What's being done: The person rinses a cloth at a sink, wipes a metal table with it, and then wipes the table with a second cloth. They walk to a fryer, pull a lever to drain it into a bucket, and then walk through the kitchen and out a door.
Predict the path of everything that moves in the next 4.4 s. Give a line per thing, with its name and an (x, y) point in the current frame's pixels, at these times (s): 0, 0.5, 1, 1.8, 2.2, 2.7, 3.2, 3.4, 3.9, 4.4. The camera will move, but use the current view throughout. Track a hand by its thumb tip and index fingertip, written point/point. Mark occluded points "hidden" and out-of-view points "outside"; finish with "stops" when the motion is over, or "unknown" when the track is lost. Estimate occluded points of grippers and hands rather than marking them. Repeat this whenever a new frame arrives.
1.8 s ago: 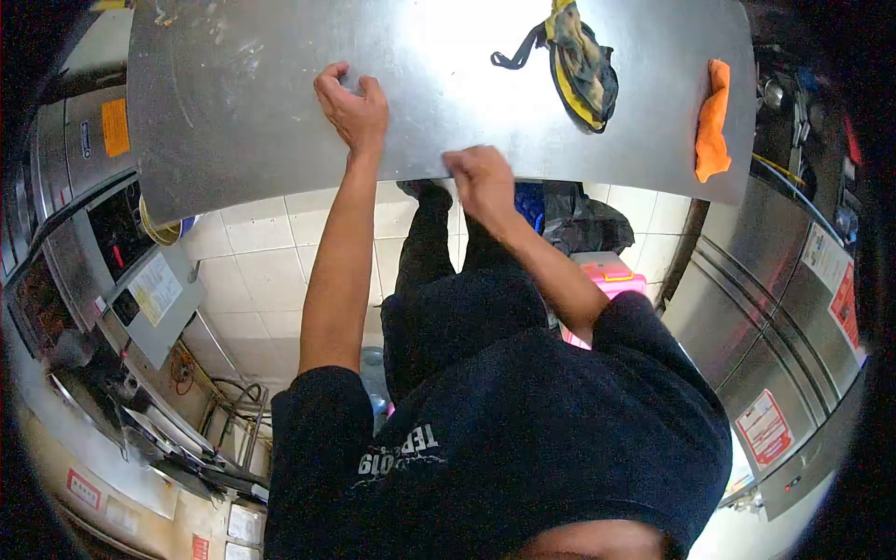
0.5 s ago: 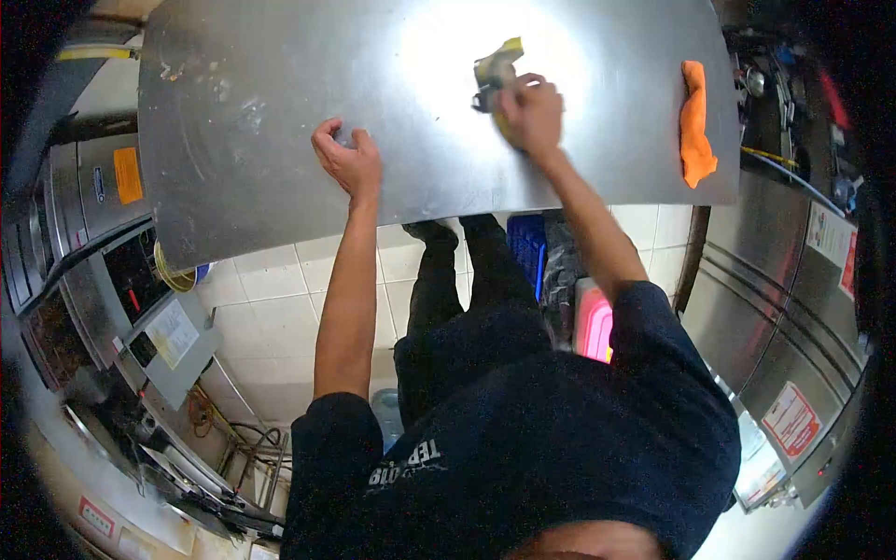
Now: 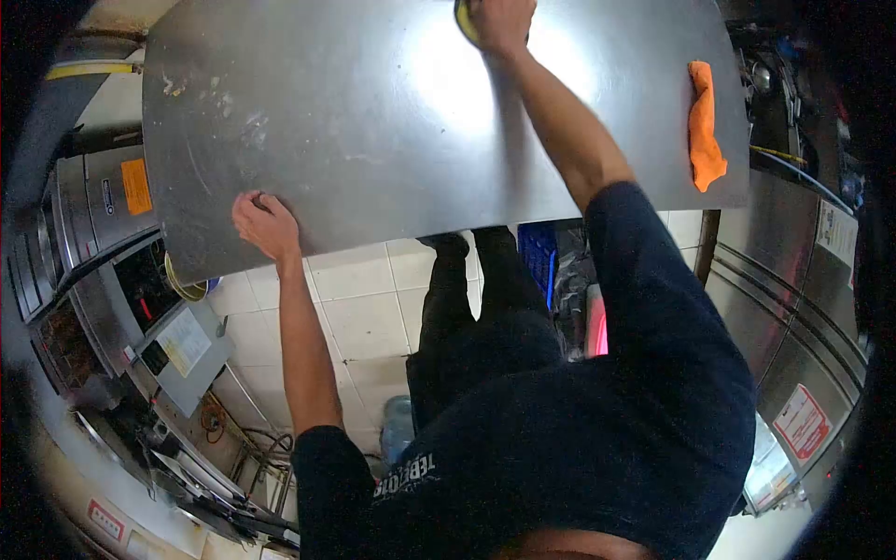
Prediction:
black and yellow cloth: (476, 20) (485, 8) (485, 8) (485, 8) (485, 8) (434, 127) (535, 39) (523, 144) outside outside
right hand: (471, 4)/outside (458, 136)/(448, 134) (455, 145)/(446, 141) (449, 162)/(436, 156) (458, 104)/(464, 104) (426, 126)/(434, 108) (528, 33)/(542, 31) (517, 139)/(524, 118) outside outside

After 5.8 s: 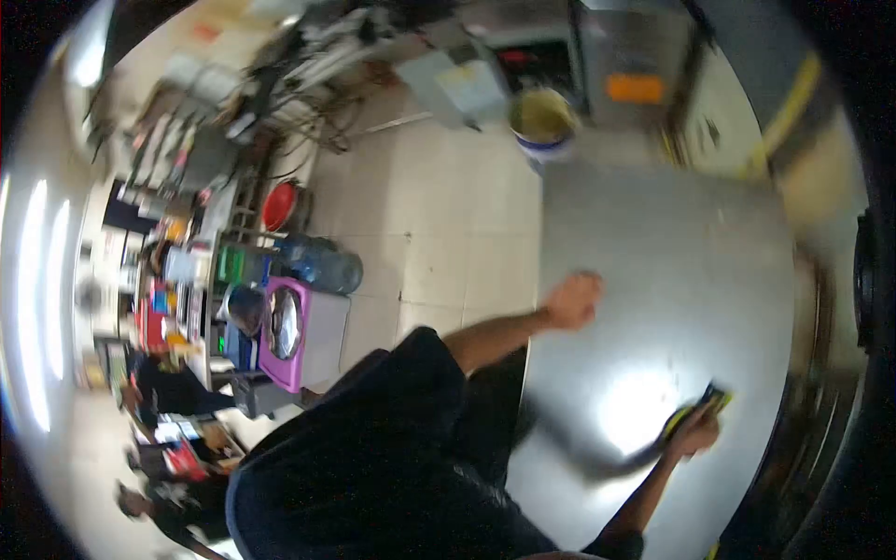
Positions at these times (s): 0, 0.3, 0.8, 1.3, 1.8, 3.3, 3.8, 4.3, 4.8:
black and yellow cloth: (690, 420) (680, 418) (655, 419) (663, 426) (648, 423) (671, 479) (760, 385) (695, 466) (715, 455)
right hand: (701, 405)/(706, 403) (697, 398)/(705, 404) (679, 404)/(684, 407) (680, 409)/(675, 418) (673, 402)/(675, 407) (688, 479)/(683, 484) (772, 384)/(774, 384) (711, 458)/(707, 458) (730, 443)/(727, 442)

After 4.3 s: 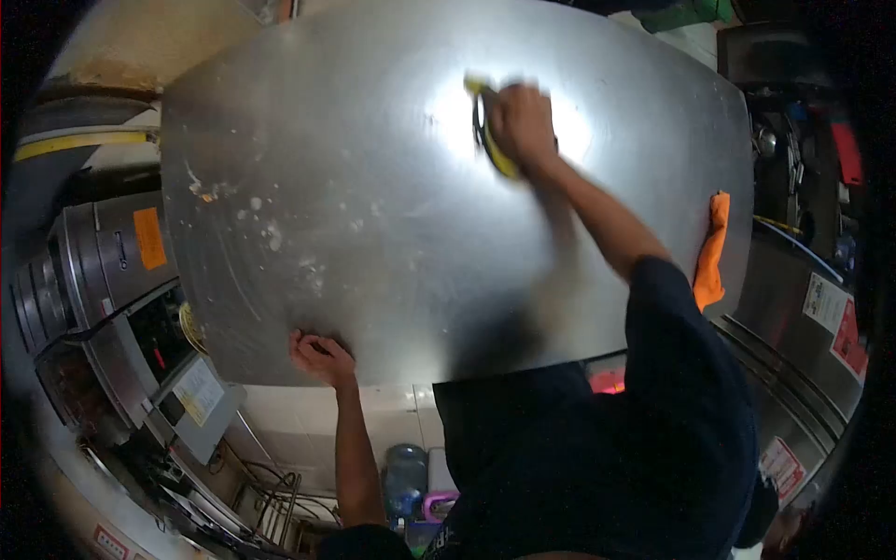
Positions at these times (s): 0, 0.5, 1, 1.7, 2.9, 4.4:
black and yellow cloth: (501, 130) (480, 96) (628, 105) (602, 81) (346, 323) (306, 178)
left hand: (316, 337)/(313, 338) (315, 337)/(311, 338) (316, 336)/(312, 339) (312, 338)/(309, 337) (307, 351)/(294, 354) (229, 356)/(226, 356)
right hand: (488, 101)/(491, 105) (462, 74)/(463, 75) (629, 81)/(626, 84) (608, 63)/(606, 58) (337, 306)/(321, 293) (296, 152)/(309, 149)

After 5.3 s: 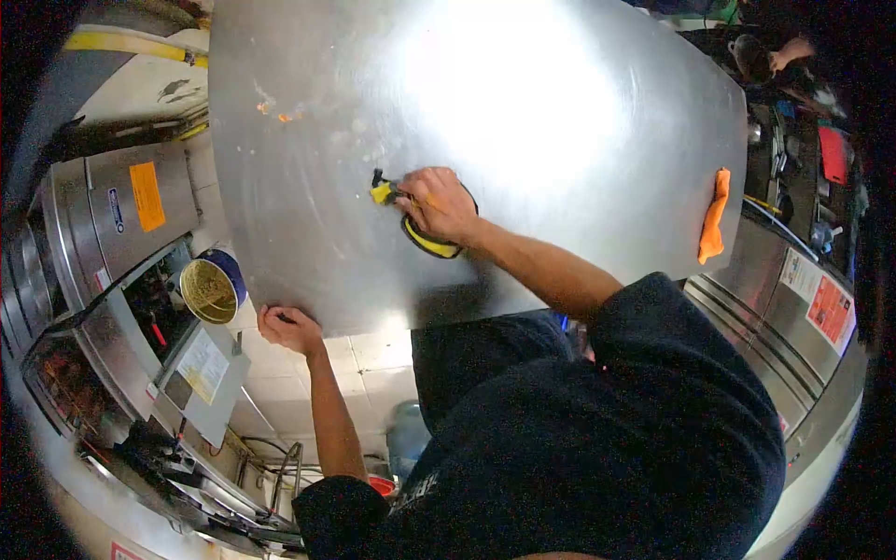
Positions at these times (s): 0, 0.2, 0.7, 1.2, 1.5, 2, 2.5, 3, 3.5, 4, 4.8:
black and yellow cloth: (427, 217) (397, 44) (362, 250) (330, 174) (297, 123) (318, 145) (404, 72) (467, 295) (403, 257) (318, 392) (331, 457)
left hand: (282, 309)/(279, 310) (281, 309)/(278, 311) (282, 311)/(278, 311) (284, 310)/(278, 310) (284, 311)/(279, 311) (286, 310)/(280, 311) (284, 309)/(280, 310) (285, 307)/(282, 310) (283, 304)/(278, 306) (302, 403)/(291, 378) (297, 476)/(282, 464)
right hand: (399, 189)/(403, 177) (389, 12)/(397, 16) (338, 234)/(334, 228) (295, 152)/(292, 144) (276, 117)/(280, 111) (303, 144)/(307, 133) (395, 54)/(400, 53) (474, 288)/(472, 282) (410, 251)/(409, 243) (296, 371)/(293, 371) (365, 459)/(315, 404)

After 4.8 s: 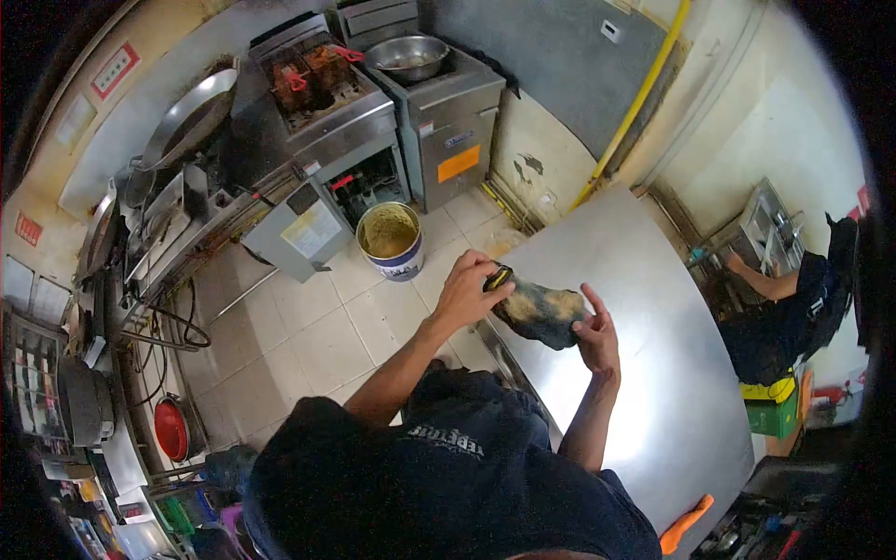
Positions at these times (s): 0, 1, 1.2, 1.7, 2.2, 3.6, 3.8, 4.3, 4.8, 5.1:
black and yellow cloth: (538, 311) (587, 402) (583, 399) (635, 488) (554, 367) (610, 291) (629, 253) (615, 245) (611, 281) (608, 276)
left hand: (510, 286)/(495, 277) (524, 361)/(523, 354) (491, 292)/(488, 290) (488, 286)/(494, 273) (497, 282)/(491, 274) (489, 276)/(485, 267) (488, 275)/(474, 271) (491, 279)/(480, 270) (501, 272)/(491, 263) (502, 271)/(491, 263)
right hand: (579, 322)/(583, 288) (601, 447)/(601, 443) (558, 390)/(577, 376) (630, 484)/(635, 490) (525, 372)/(535, 349) (594, 278)/(610, 273) (617, 242)/(630, 236) (601, 244)/(604, 234) (609, 272)/(617, 267) (608, 264)/(611, 258)

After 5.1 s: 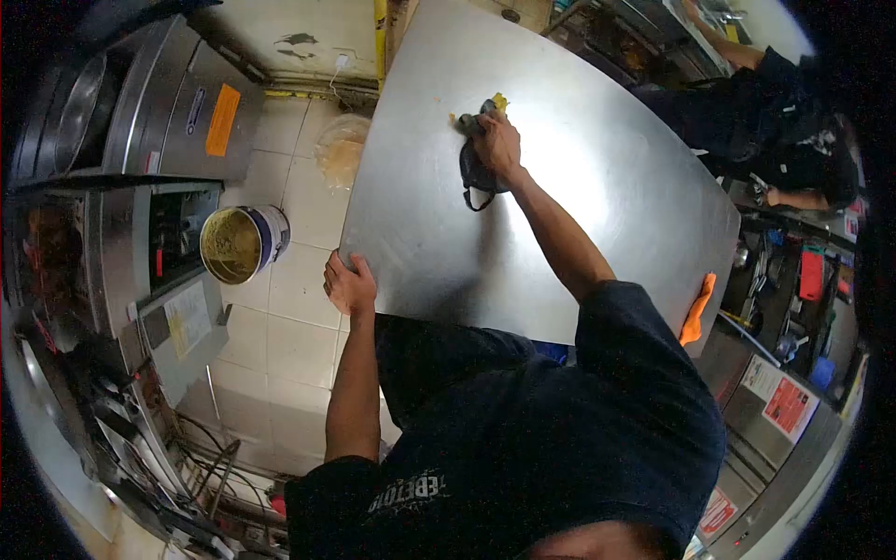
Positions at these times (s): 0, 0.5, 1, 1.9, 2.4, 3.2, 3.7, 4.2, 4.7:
black and yellow cloth: (484, 148) (476, 157) (472, 148) (473, 143) (469, 143) (461, 149) (456, 106) (449, 127) (449, 122)
right hand: (475, 134)/(474, 121) (470, 145)/(466, 127) (466, 131)/(462, 115) (465, 133)/(460, 120) (457, 137)/(452, 120) (448, 149)/(450, 129) (441, 104)/(443, 97) (433, 124)/(435, 116) (440, 109)/(442, 93)

